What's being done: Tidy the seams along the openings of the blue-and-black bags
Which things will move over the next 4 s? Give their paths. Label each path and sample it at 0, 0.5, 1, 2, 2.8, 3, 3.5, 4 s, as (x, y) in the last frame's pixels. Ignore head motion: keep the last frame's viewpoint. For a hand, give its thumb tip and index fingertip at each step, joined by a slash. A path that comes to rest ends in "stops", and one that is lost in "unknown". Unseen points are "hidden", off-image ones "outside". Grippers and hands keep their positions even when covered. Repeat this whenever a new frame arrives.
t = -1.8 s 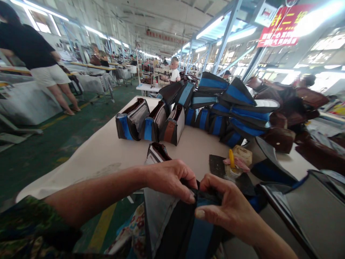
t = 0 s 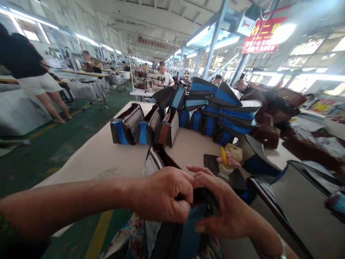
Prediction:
black bag with teal stripe and light blue panel: (178, 223) (168, 218) (167, 218) (172, 221) (172, 222) (168, 227) (169, 233) (171, 231)
left hand: (182, 208)/(182, 215) (154, 191)/(159, 196) (186, 207)/(179, 203) (186, 211)/(183, 206) (173, 199)/(173, 207) (185, 196)/(169, 209) (185, 213)/(173, 220) (178, 205)/(162, 207)
right hand: (194, 234)/(195, 200) (192, 205)/(195, 201) (190, 199)/(190, 195) (193, 206)/(190, 198) (187, 197)/(187, 200) (195, 204)/(183, 209) (189, 203)/(194, 215) (184, 202)/(201, 213)

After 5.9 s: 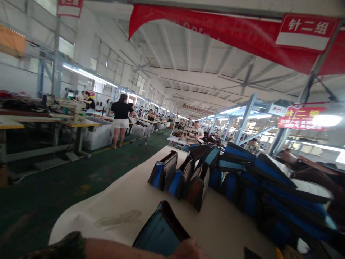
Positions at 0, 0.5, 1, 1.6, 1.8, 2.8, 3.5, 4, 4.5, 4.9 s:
black bag with teal stripe and light blue panel: (162, 234) (206, 251) outside outside outside outside outside outside outside outside
left hand: outside (217, 218)/(200, 229) outside outside outside outside outside (218, 247)/(211, 249) (210, 235)/(207, 236) outside

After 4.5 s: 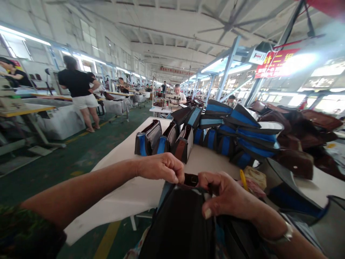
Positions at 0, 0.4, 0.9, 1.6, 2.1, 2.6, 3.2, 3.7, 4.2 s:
black bag with teal stripe and light blue panel: (182, 222) (181, 229) (186, 228) (185, 230) (183, 229) (182, 231) (184, 235) (187, 232) (190, 232)
left hand: (184, 185)/(182, 186) (201, 213)/(194, 205) (200, 210)/(195, 205) (199, 209)/(193, 206) (191, 201)/(189, 206) (202, 191)/(187, 203) (203, 205)/(187, 210) (188, 188)/(186, 198) (194, 197)/(184, 201)
right hand: (201, 216)/(211, 197) (194, 230)/(208, 203) (202, 206)/(206, 205) (201, 204)/(206, 207) (197, 201)/(202, 202) (205, 205)/(200, 208) (199, 206)/(209, 218) (197, 197)/(211, 211) (195, 198)/(211, 211)

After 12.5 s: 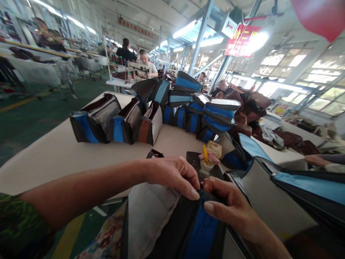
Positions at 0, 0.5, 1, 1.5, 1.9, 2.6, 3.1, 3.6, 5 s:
black bag with royal blue stripe: (175, 219) (175, 212) (173, 212) (173, 212) (172, 212) (171, 214) (170, 214) (170, 227) outside
left hand: (199, 210)/(198, 197) (198, 201)/(198, 195) (199, 200)/(193, 194) (192, 195)/(192, 195) (198, 201)/(190, 195) (190, 190)/(193, 194) (189, 189)/(192, 197) (198, 213)/(189, 215) (129, 247)/(135, 215)
right hand: (206, 206)/(209, 205) (200, 197)/(203, 200) (200, 197)/(199, 199) (198, 190)/(203, 202) (198, 197)/(197, 199) (197, 194)/(200, 199) (199, 195)/(200, 201) (217, 217)/(205, 212) (146, 221)/(151, 213)

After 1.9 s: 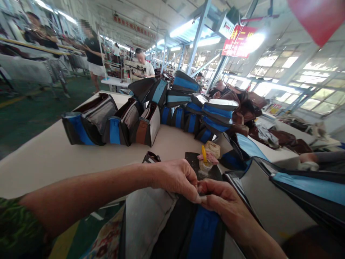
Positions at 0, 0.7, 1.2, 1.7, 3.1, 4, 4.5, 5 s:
black bag with royal blue stripe: (174, 219) (173, 220) (172, 221) (173, 236) outside outside outside outside
left hand: (201, 207)/(192, 200) (192, 195)/(194, 198) (191, 194)/(194, 202) (202, 221)/(192, 222) outside/(136, 229) outside/(143, 230) (137, 228)/(138, 223) (127, 213)/(132, 227)
right hand: (201, 202)/(200, 204) (199, 199)/(202, 204) (201, 199)/(203, 206) (222, 224)/(209, 218) (149, 237)/(154, 225) (150, 235)/(155, 228) (146, 225)/(153, 222) (151, 215)/(152, 222)

